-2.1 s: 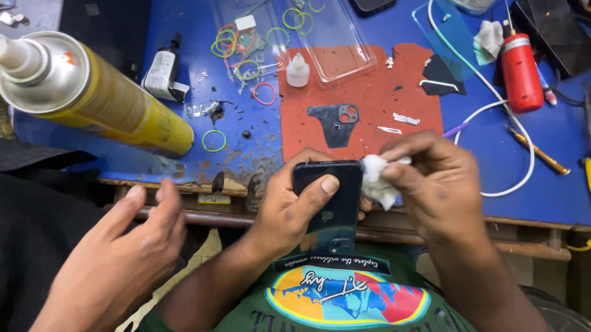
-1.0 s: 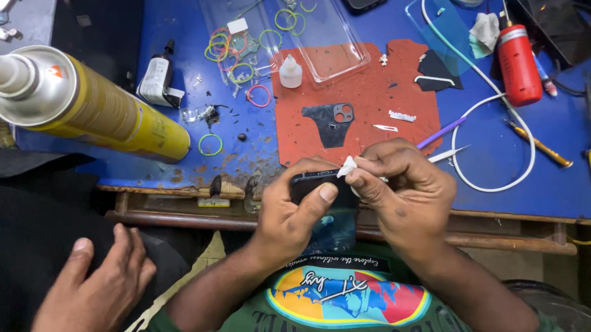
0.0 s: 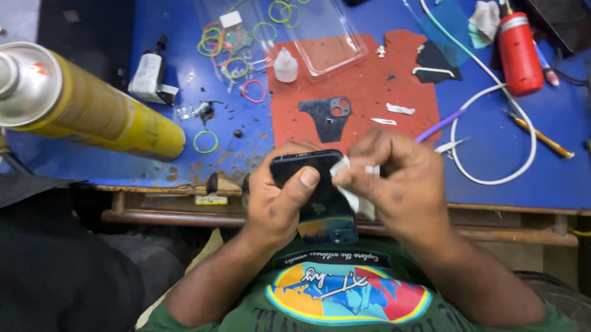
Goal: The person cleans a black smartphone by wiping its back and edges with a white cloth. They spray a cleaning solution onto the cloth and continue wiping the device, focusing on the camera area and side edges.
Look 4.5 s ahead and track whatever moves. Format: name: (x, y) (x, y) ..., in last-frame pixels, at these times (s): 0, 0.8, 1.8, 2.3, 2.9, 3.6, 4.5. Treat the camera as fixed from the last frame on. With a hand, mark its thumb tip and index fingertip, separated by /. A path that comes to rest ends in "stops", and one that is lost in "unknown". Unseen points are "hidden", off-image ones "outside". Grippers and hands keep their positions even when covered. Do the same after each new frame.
black smartphone: (317, 196) (274, 176) (307, 205) (309, 209) stops
white cloth: (353, 186) (365, 217) (424, 148) (457, 109) stops
small razor blade piece: (400, 109) (400, 109) (386, 116) hidden hidden hidden hidden
left hand: (305, 169)/(310, 156) (257, 145)/(266, 141) (310, 167)/(328, 160) (318, 173)/(334, 169) stops
right hand: (343, 184)/(367, 186) (377, 209)/(378, 209) (408, 121)/(413, 111) (368, 165)/(354, 154) (352, 173)/(336, 160) (353, 174)/(338, 161) (355, 171)/(341, 162)

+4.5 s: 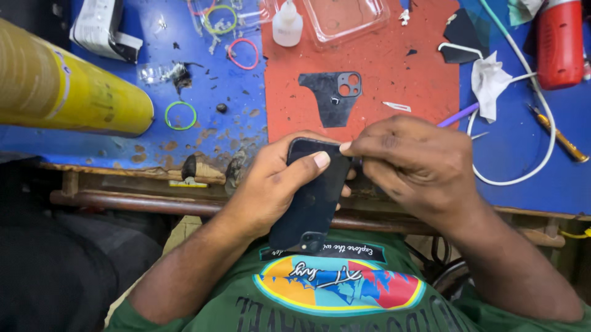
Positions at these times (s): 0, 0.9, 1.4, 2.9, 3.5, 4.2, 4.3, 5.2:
black smartphone: (310, 196) (321, 186) (347, 174) (346, 174) (344, 172) (342, 173) (344, 174) (333, 181)
small razor blade piece: hidden (363, 143) hidden hidden hidden hidden hidden (434, 97)
left hand: (324, 157)/(343, 152) (326, 158)/(339, 135) (347, 169)/(354, 131) (347, 166)/(352, 127) (346, 167)/(350, 129) (346, 168)/(351, 130) (345, 167)/(350, 130) (328, 144)/(346, 124)
right hand: (368, 154)/(353, 144) (379, 151)/(380, 144) (381, 146)/(393, 140) (381, 142)/(390, 139) (379, 144)/(384, 141) (377, 144)/(385, 139) (377, 143)/(385, 138) (443, 113)/(448, 97)

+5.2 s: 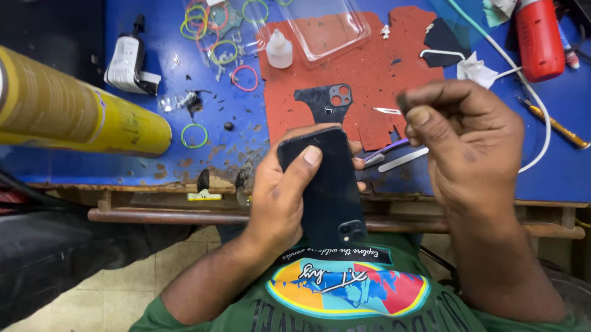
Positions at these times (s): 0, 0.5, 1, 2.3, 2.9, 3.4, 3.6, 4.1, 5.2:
black smartphone: (323, 184) (325, 198) (323, 198) (320, 193) (328, 204) (240, 175) (240, 177) (205, 187) (266, 184)
small razor blade piece: (404, 100) (351, 133) hidden (428, 98) (427, 88) stops
left hand: (314, 151)/(332, 132) (322, 154)/(344, 141) (325, 158)/(342, 145) (329, 162)/(343, 134) (325, 214)/(319, 115) (229, 173)/(224, 138) (231, 174)/(229, 145) (215, 181)/(211, 157) (281, 179)/(284, 156)
right hand: (416, 113)/(420, 98) (365, 141)/(361, 132) (364, 149)/(355, 137) (443, 106)/(432, 101) (359, 177)/(355, 162) (298, 201)/(314, 179) (300, 208)/(315, 184) (291, 132)/(285, 117) (327, 156)/(331, 139)

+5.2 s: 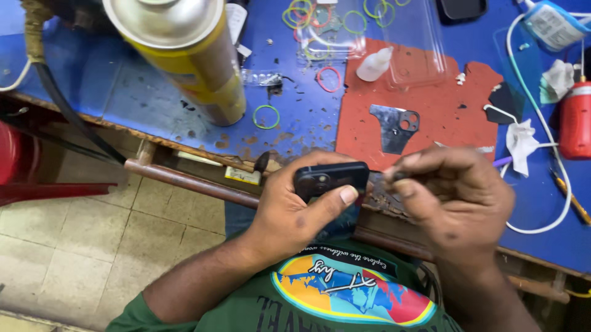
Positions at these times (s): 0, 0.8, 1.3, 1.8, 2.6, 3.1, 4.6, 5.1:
black smartphone: (331, 194) (337, 191) (333, 185) (331, 186) (328, 188) (324, 184) (321, 168) (318, 163)
small dark blade piece: (395, 175) hidden hidden hidden (359, 183) (358, 186) (362, 199) (360, 202)
left hand: (350, 193)/(354, 173) (354, 185)/(357, 170) (347, 180)/(349, 164) (346, 177)/(346, 160) (340, 168)/(338, 153) (336, 162)/(336, 144) (328, 142)/(324, 125) (324, 135)/(322, 122)
right hand: (401, 183)/(412, 170) (370, 171)/(385, 160) (366, 177)/(379, 166) (365, 183)/(377, 171) (360, 189)/(372, 180) (357, 191)/(369, 183) (362, 202)/(373, 194) (361, 206)/(370, 199)

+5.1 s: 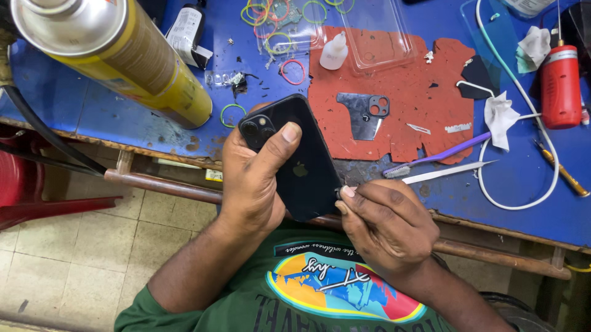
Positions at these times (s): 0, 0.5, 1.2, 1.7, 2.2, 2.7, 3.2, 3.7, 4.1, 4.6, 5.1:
black smartphone: (292, 158) (292, 145) (288, 129) (299, 132) (305, 134) (302, 136) (299, 134) (295, 130) (291, 122) (301, 111) (315, 107)
small dark blade piece: (338, 193) (394, 189) (377, 178) (391, 164) (372, 167) hidden hidden hidden (338, 183) (352, 181) (362, 181)
left hand: (294, 130)/(292, 117) (283, 107)/(286, 94) (331, 174)/(332, 149) (326, 177)/(332, 154) (338, 179)/(338, 140) (338, 179)/(332, 145) (330, 173)/(321, 138) (325, 167)/(315, 130) (322, 158)/(311, 128) (336, 142)/(323, 105) (346, 134)/(335, 106)
right hand: (340, 197)/(347, 189) (406, 198)/(399, 183) (384, 184)/(394, 169) (395, 179)/(394, 171) (375, 176)/(381, 156) (349, 162)/(359, 148) (349, 169)/(352, 154) (346, 181)/(349, 168) (345, 184)/(350, 171) (356, 177)/(368, 164) (366, 174)/(386, 163)

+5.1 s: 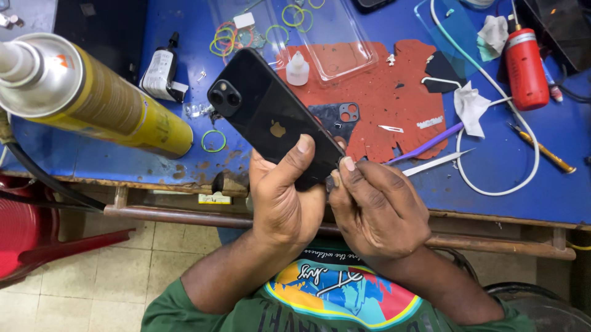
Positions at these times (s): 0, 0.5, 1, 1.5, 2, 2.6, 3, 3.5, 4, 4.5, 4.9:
black smartphone: (275, 120) (280, 120) (278, 119) (276, 111) (323, 129) (323, 198) (323, 204) (318, 207) (318, 207) (321, 207) (312, 201)
small dark blade piece: (331, 182) (352, 170) (373, 159) (394, 148) (432, 73) (407, 142) (397, 172) hidden hidden hidden hidden
left hand: (307, 140)/(295, 116) (304, 139)/(297, 116) (302, 136)/(296, 113) (295, 130)/(278, 98) (286, 154)/(295, 114) (335, 208)/(349, 175) (334, 213)/(350, 189) (337, 215)/(343, 201) (335, 215)/(345, 192) (334, 214)/(347, 190) (324, 209)/(339, 185)
right hand: (336, 175)/(348, 162) (340, 174)/(350, 160) (333, 177)/(340, 163) (391, 160)/(394, 146) (371, 140)/(427, 70) (406, 167)/(410, 140) (400, 178)/(406, 161) (334, 198)/(331, 182) (341, 206)/(335, 189) (360, 198)/(350, 188) (389, 198)/(388, 182)

